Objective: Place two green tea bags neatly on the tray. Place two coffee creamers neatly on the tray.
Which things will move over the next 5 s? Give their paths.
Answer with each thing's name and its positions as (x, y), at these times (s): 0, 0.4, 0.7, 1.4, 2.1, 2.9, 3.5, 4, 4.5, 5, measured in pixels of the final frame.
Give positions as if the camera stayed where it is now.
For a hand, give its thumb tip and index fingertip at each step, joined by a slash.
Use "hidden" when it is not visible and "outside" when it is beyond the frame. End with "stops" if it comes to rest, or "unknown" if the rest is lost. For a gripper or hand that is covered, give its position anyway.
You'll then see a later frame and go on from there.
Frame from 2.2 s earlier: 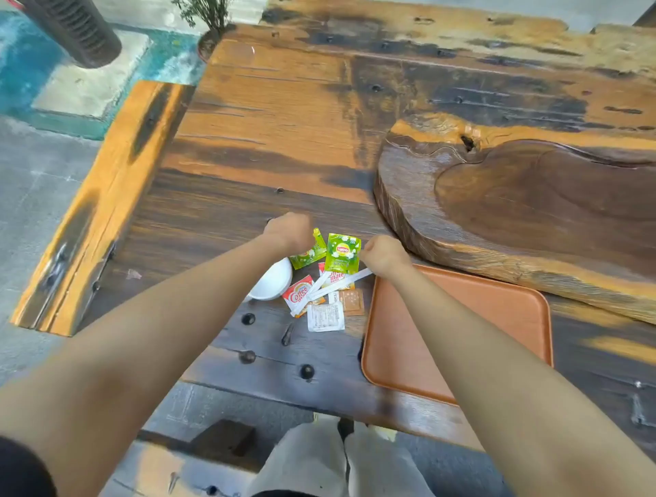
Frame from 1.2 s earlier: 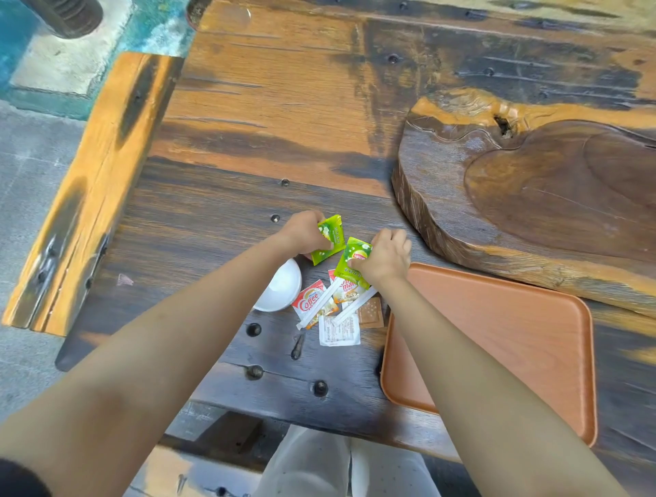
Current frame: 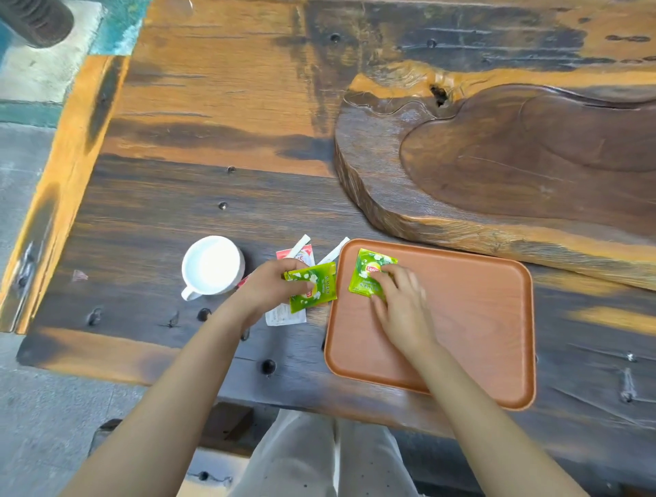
green Lipton tea bag: (313, 286) (316, 293) (320, 299) (336, 308) (402, 271) stops
Coffee-mate creamer packet: (295, 257) (295, 257) (295, 257) (295, 257) (295, 257) (295, 257) (295, 257) (295, 257) (293, 273) (303, 269)
Coffee-mate creamer packet: (257, 282) (257, 282) (257, 282) (257, 282) (257, 282) (257, 282) (257, 282) (257, 282) (264, 304) (223, 321)
left hand: (313, 287)/(313, 282) (317, 290)/(319, 285) (322, 297)/(323, 292) (346, 300)/(346, 289) (374, 285)/(379, 268) (367, 286)/(372, 270) (360, 274)/(364, 262) (261, 305)/(258, 288) (251, 316)/(248, 309) (221, 319)/(217, 331)
right hand: (377, 299)/(373, 276) (373, 289)/(364, 267) (377, 291)/(369, 269) (358, 307)/(353, 299) (411, 276)/(416, 280) (398, 292)/(397, 265) (400, 287)/(399, 258) (296, 259)/(312, 239) (304, 268)/(302, 253) (308, 265)/(307, 258)

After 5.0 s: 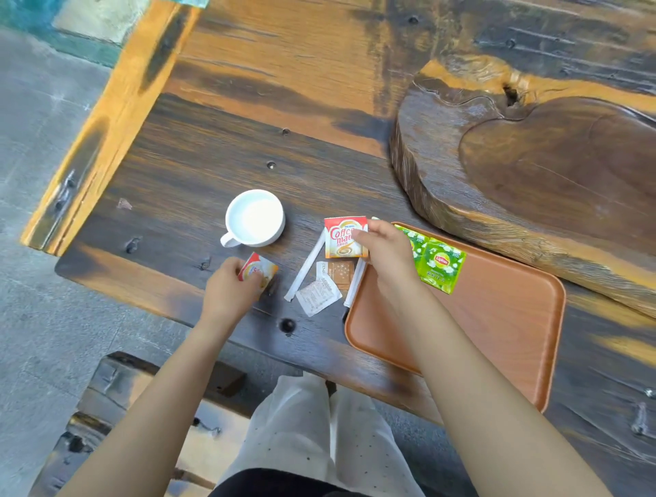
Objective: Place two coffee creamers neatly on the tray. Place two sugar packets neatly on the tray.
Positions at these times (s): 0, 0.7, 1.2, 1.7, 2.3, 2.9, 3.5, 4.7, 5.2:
Coffee-mate creamer packet: (345, 237) (398, 304) (389, 296) (386, 291) hidden hidden (403, 297) stops
Coffee-mate creamer packet: (258, 271) (330, 273) (331, 281) (334, 278) (372, 296) (434, 310) (432, 313) (421, 301) (431, 309)
left hand: (255, 270)/(250, 279) (326, 277)/(328, 266) (327, 285)/(327, 271) (331, 281)/(330, 266) (370, 297)/(375, 273) (409, 297)/(412, 293) (392, 311)/(396, 297) (365, 284)/(368, 275) (318, 303)/(312, 281)
right hand: (351, 234)/(352, 226) (404, 309)/(416, 294) (392, 317)/(389, 298) (388, 312)/(387, 292) (383, 295)/(384, 276) (433, 320)/(438, 320) (431, 324)/(445, 309) (413, 302)/(417, 284) (339, 264)/(332, 251)

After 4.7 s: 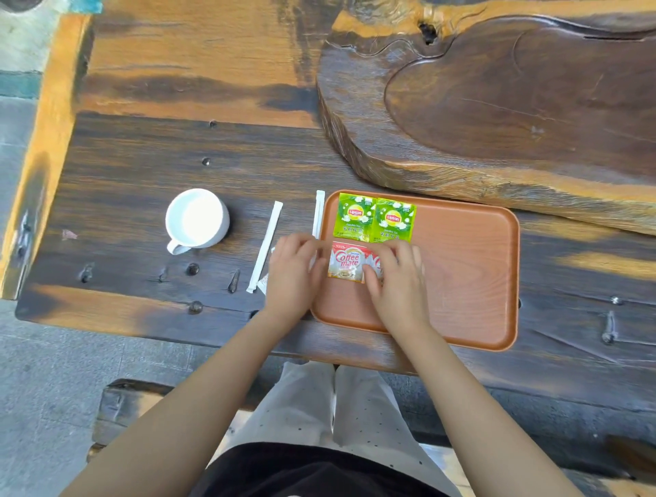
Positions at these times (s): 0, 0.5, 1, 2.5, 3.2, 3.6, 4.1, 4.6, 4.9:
Coffee-mate creamer packet: (377, 263) (390, 268) stops
brown sugar packet: hidden hidden (284, 257) (332, 307) (342, 312) (342, 312) (345, 305) stops
brown sugar packet: hidden (275, 274) (256, 266) (288, 258) (358, 280) (395, 284) (380, 308) stops
left hand: (318, 259)/(322, 249) (279, 288)/(271, 268) (241, 262)/(253, 258) (289, 259)/(289, 243) (354, 275)/(355, 269) (343, 283)/(349, 278) (340, 313)/(347, 308) (334, 315)/(347, 305) (333, 316)/(347, 305)
right hand: (368, 266)/(369, 247) (292, 246)/(283, 234) (289, 247)/(285, 232) (344, 315)/(333, 300) (363, 266)/(364, 257) (399, 291)/(400, 284) (385, 316)/(392, 300) (385, 319)/(372, 309) (382, 319)/(370, 309)

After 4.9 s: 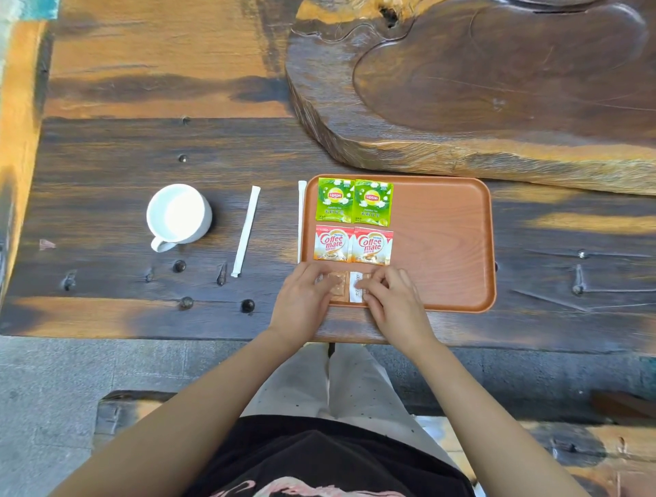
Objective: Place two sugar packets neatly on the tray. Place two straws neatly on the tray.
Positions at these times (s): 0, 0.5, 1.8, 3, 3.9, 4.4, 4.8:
white paper-wrapped straw: (300, 226) (300, 226) (306, 208) (429, 250) (458, 265) (458, 265) (433, 251)
white paper-wrapped straw: (246, 232) (245, 226) (284, 201) (394, 234) (443, 227) (472, 221) (467, 249)
left hand: (323, 297)/(335, 284) (252, 251)/(245, 237) (292, 217)/(300, 218) (393, 248)/(401, 247) (443, 244)/(454, 241) (467, 229)/(474, 233) (420, 251)/(432, 237)
right hand: (370, 295)/(358, 286) (311, 226)/(312, 222) (326, 160)/(325, 153) (424, 207)/(415, 205) (460, 209)/(433, 205) (473, 206)/(480, 207) (472, 238)/(476, 241)

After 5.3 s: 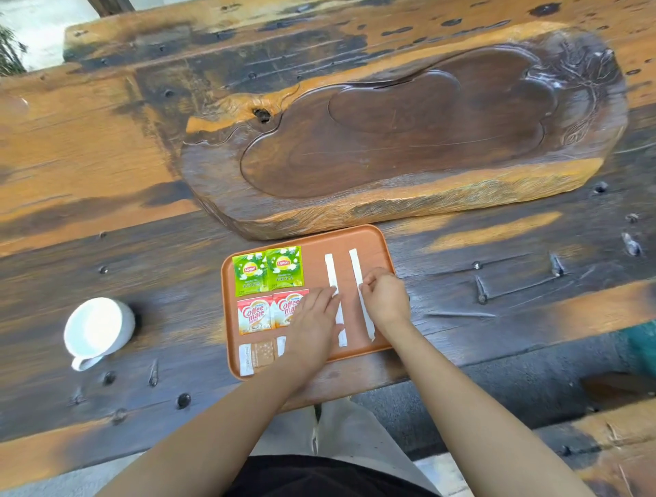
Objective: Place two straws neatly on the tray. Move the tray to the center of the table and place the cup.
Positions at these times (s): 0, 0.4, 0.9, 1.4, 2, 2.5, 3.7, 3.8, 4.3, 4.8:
white paper-wrapped straw: (336, 299) (336, 300) (350, 141) stops
white paper-wrapped straw: (362, 293) (364, 295) (356, 128) stops
brown rectangular tray: (311, 301) (311, 301) (315, 300) (313, 306) (290, 220) (279, 144) (334, 145) stops
left hand: (340, 343)/(336, 308) (339, 340)/(334, 306) (225, 318)/(220, 308) (222, 337)/(230, 323) (188, 267)/(201, 246) (182, 175)/(193, 165) (246, 170)/(255, 158) (248, 170)/(253, 161) (216, 278)/(224, 273) (130, 381)/(107, 381)
right hand: (367, 282)/(366, 284) (369, 286)/(371, 283) (395, 284)/(399, 281) (395, 292)/(397, 291) (381, 195)/(378, 195) (362, 122)/(362, 121) (405, 126)/(410, 128) (404, 125)/(411, 128) (283, 201)/(279, 190) (235, 309)/(234, 281)

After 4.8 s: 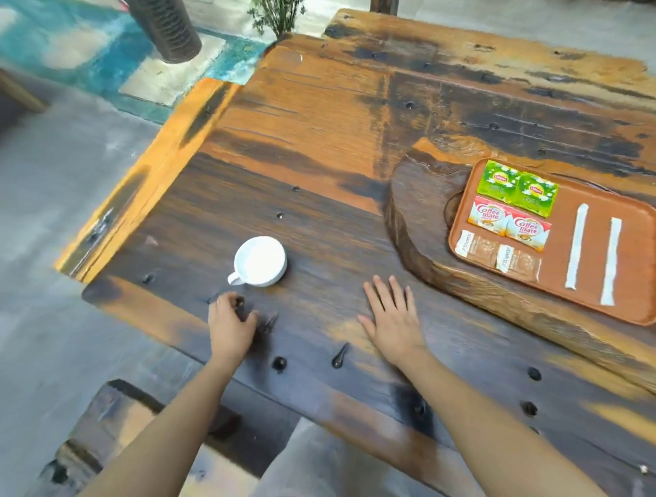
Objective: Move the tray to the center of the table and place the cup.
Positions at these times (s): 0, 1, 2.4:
white cup: (260, 261) (319, 237) (427, 189)
left hand: (255, 317)/(239, 304) (302, 262)/(302, 265) (402, 179)/(408, 174)
right hand: (361, 319)/(370, 294) (385, 316)/(384, 287) (384, 315)/(386, 286)

